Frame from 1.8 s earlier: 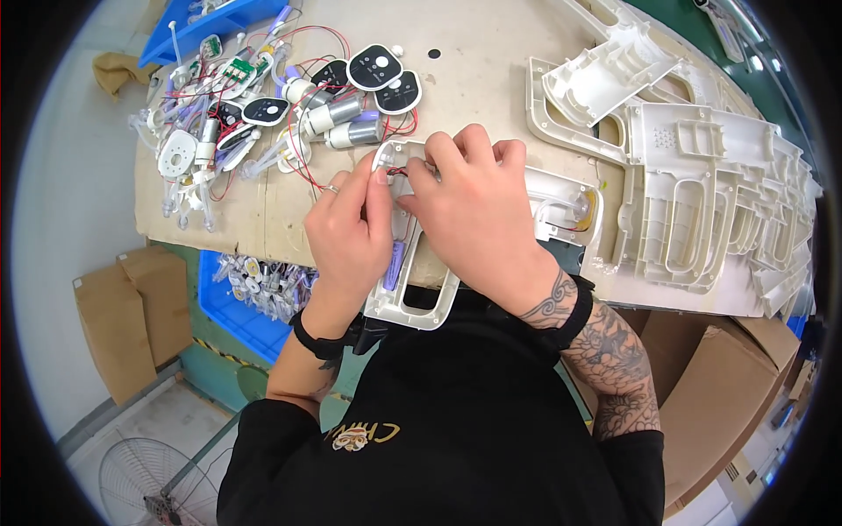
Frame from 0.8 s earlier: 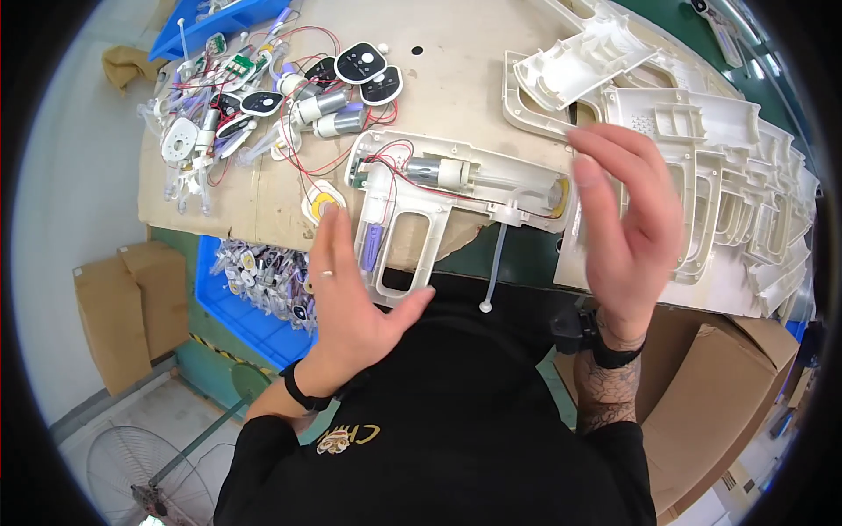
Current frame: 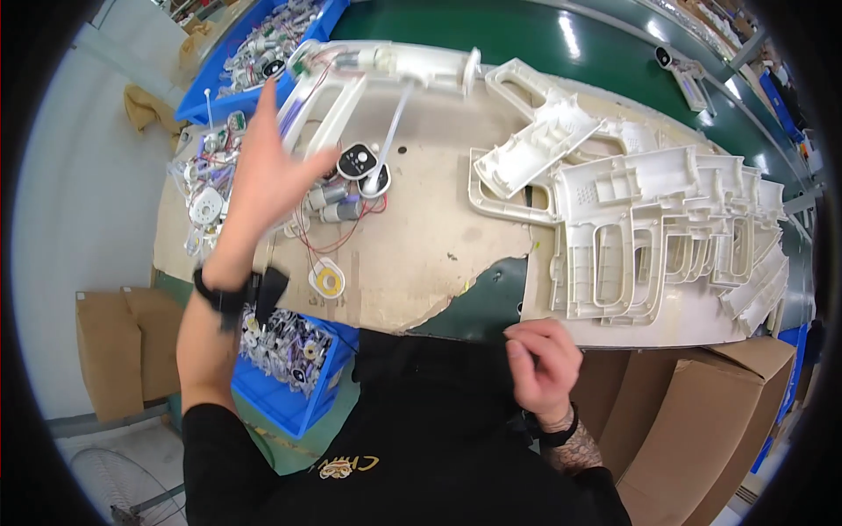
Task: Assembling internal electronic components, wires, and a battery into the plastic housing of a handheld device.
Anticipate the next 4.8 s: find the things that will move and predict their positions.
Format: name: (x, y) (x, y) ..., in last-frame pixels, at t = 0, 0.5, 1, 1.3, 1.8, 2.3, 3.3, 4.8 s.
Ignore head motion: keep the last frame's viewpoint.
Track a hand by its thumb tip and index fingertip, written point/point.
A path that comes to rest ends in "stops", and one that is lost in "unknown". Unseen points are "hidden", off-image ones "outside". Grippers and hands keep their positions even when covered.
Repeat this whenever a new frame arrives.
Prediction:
white gun-shaped housing with fitted motor and battery: (368, 76) (427, 10) (433, 17) stops
white gun-shaped housing half: (539, 134) (539, 134) (539, 134) (544, 130) (428, 249) (438, 252) (437, 270) (434, 269)
wired motor, circuit board and purple battery assembly: (304, 179) (304, 179) (304, 179) (304, 179) (304, 179) (304, 179) (323, 165) (276, 97)
left hand: (330, 151)/(269, 83) (421, 50)/(374, 15) (499, 93)/(553, 71) (494, 101)/(541, 69) (377, 300)/(360, 215) (371, 268)/(355, 228) (337, 150)/(345, 138) (222, 37)/(230, 14)
right hand: (512, 341)/(513, 334) (475, 320)/(478, 314) (470, 317)/(471, 309) (472, 321)/(474, 315) (512, 334)/(516, 321) (497, 301)/(481, 274) (485, 318)/(484, 297) (486, 316)/(488, 299)

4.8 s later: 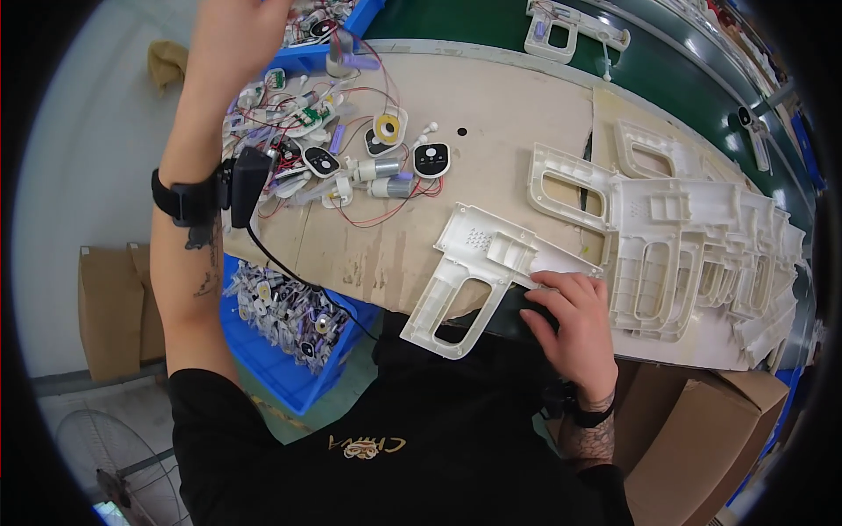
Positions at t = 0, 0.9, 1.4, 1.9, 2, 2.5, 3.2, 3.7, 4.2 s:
wired motor, circuit board and purple battery assembly: (342, 55) (300, 29) (345, 20) (505, 60) (493, 77) (505, 68) (498, 127) (488, 147) (477, 159)
right hand: (529, 315)/(535, 299) (288, 132)/(319, 127) (324, 45)/(348, 56) (534, 97)/(555, 96) (520, 103)/(541, 96) (441, 75)/(471, 73) (495, 145)/(472, 149) (474, 253)/(469, 217) (479, 274)/(482, 229)

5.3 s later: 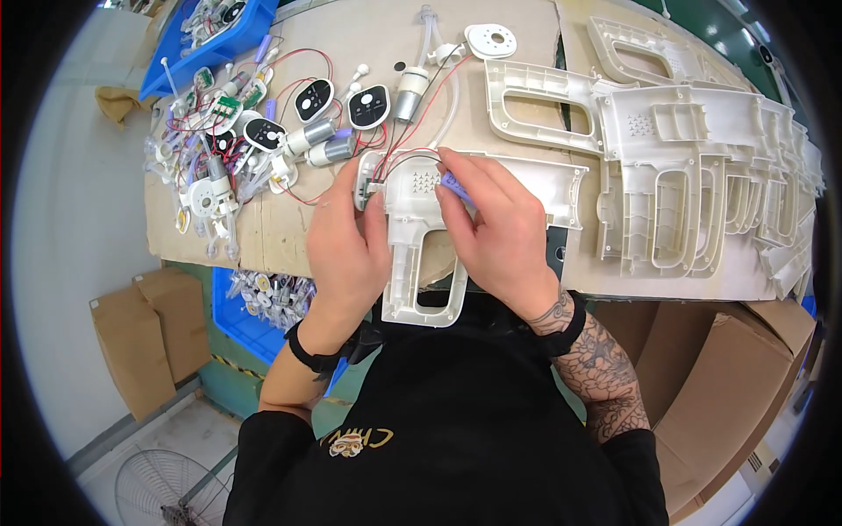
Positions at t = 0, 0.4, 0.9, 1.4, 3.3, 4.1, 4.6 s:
white gun-shaped housing half: (428, 210) (425, 209) (453, 189) (464, 183) (457, 189) (488, 184) (489, 186)
left hand: (376, 198)/(356, 161) (383, 198)/(362, 150) (404, 172)/(383, 120) (391, 184)/(378, 133) (401, 206)/(367, 144) (468, 213)/(467, 199) (473, 222)/(478, 201)
right hand: (444, 193)/(442, 155) (444, 194)/(442, 156) (480, 172)/(486, 151) (431, 296)/(416, 270) (498, 53)/(496, 36) (553, 187)/(545, 184) (556, 190)/(542, 188)

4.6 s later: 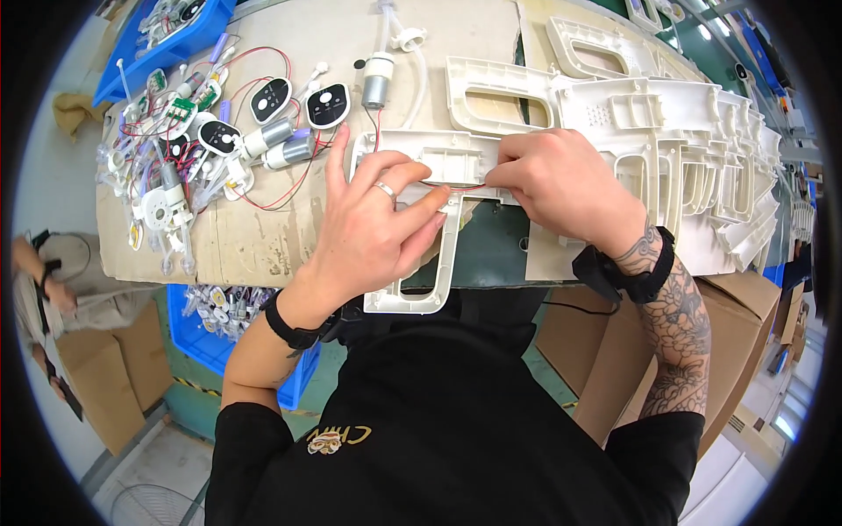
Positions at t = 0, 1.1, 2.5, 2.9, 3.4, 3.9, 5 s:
white gun-shaped housing half: (450, 181) (434, 181) (443, 189) (435, 189) (434, 190) (401, 198) (383, 210)
wired motor, circuit board and purple battery assembly: (376, 85) (370, 80) (434, 159) (430, 164) (423, 165) (393, 181) (446, 177)
left hand: (436, 218)/(440, 196) (377, 97)/(357, 67) (411, 172)/(450, 143) (395, 150)/(440, 119) (383, 156)/(401, 125) (352, 176)/(342, 137) (450, 184)/(485, 121)
right hand: (516, 182)/(502, 181) (465, 75)/(443, 58) (518, 207)/(512, 185) (513, 205)/(511, 187) (513, 202)/(517, 190) (480, 215)/(480, 193) (503, 211)/(499, 173)

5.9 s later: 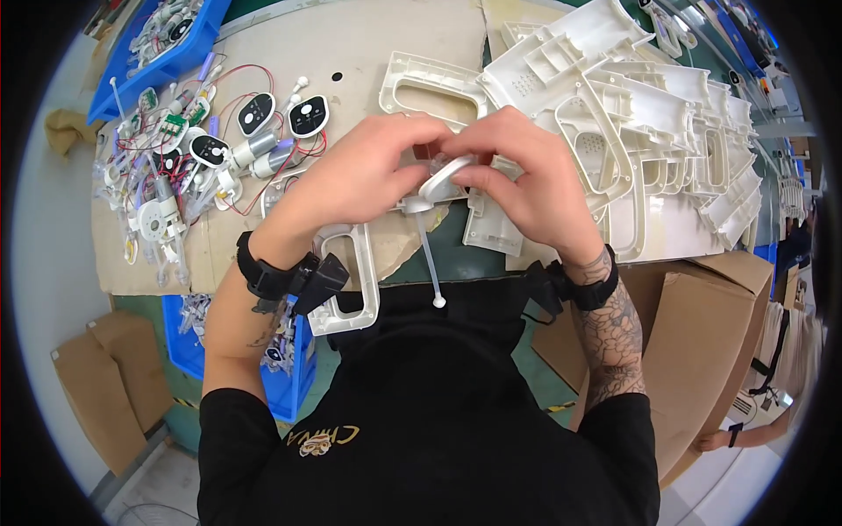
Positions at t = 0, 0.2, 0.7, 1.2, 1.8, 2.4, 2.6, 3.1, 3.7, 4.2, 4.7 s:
white gun-shaped housing half: (368, 217) (372, 216) (366, 225) stops
wired motor, circuit board and purple battery assembly: (414, 184) (417, 184) (417, 191) (419, 196) (422, 200) (422, 202) (422, 202) (425, 202) (428, 205) (431, 205) (416, 192)
left hand: (426, 169)/(447, 150) (431, 161)/(442, 136) (436, 169)/(434, 160) (446, 170)/(446, 159) (449, 169)/(451, 160) (450, 170)/(450, 161) (449, 169)/(451, 158) (447, 169)/(448, 160) (445, 178)/(447, 172) (445, 179)/(444, 174) (411, 182)/(424, 159)
right hand: (461, 174)/(453, 151) (473, 164)/(469, 130) (469, 191)/(468, 131) (485, 199)/(477, 135) (473, 207)/(467, 147) (474, 206)/(472, 149) (474, 206)/(473, 148) (480, 202)/(467, 148) (479, 212)/(474, 150) (472, 215)/(465, 160) (476, 210)/(474, 151)

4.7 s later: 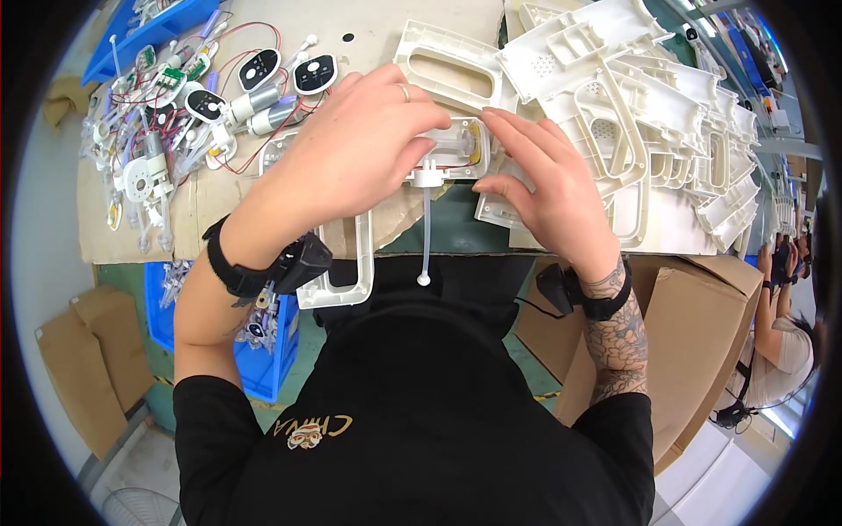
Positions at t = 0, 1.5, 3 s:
white gun-shaped housing half: (368, 195) (367, 173) (343, 188)
wired motor, circuit board and purple battery assembly: (424, 158) (371, 161) (337, 164)
left hand: (419, 147)/(435, 124) (386, 232)/(412, 183) (287, 308)/(304, 287)
right hand: (485, 182)/(488, 120) (454, 227)/(447, 176) (494, 247)/(495, 227)

